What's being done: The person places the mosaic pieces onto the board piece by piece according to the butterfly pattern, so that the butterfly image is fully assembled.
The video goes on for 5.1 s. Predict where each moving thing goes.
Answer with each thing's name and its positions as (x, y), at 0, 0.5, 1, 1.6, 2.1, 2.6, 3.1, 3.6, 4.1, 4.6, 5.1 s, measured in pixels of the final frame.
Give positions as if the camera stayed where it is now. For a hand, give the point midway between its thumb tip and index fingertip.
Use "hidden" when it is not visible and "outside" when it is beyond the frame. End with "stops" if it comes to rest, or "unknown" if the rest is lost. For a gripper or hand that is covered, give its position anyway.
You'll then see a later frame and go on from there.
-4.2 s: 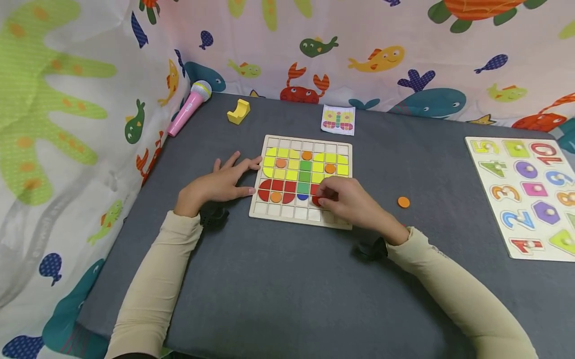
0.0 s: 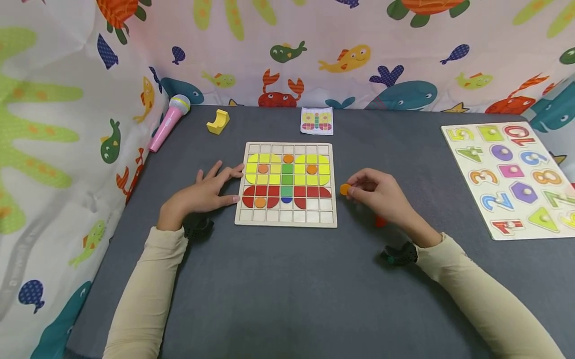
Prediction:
orange round mosaic piece: (345, 189) (320, 191) (309, 199) (312, 205) stops
red quarter-circle mosaic piece: (381, 221) (381, 221) (381, 221) (381, 221) (381, 221) (381, 221) (381, 221) (383, 221) (380, 214) (363, 208) (333, 205)
right hand: (349, 188) (326, 190) (313, 197) (315, 203) (321, 203) (353, 201) (376, 212) (380, 221) (377, 215) (363, 205) (338, 202)

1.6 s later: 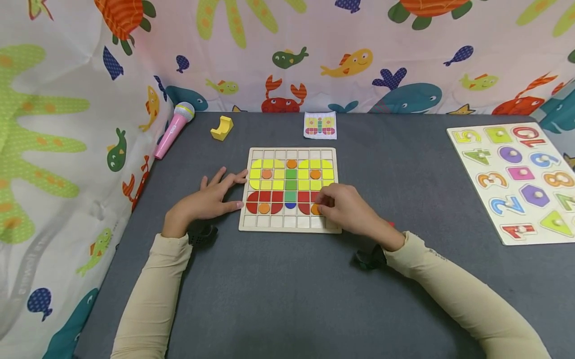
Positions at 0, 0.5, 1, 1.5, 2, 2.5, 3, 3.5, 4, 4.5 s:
red quarter-circle mosaic piece: (392, 224) (392, 224) (392, 224) (392, 224) (388, 226) (385, 219) (367, 213) (337, 209) (329, 209) (327, 210)
right hand: (319, 208) (325, 208) (357, 206) (381, 216) (385, 226) (382, 220) (368, 210) (342, 207) (333, 207) (329, 209)

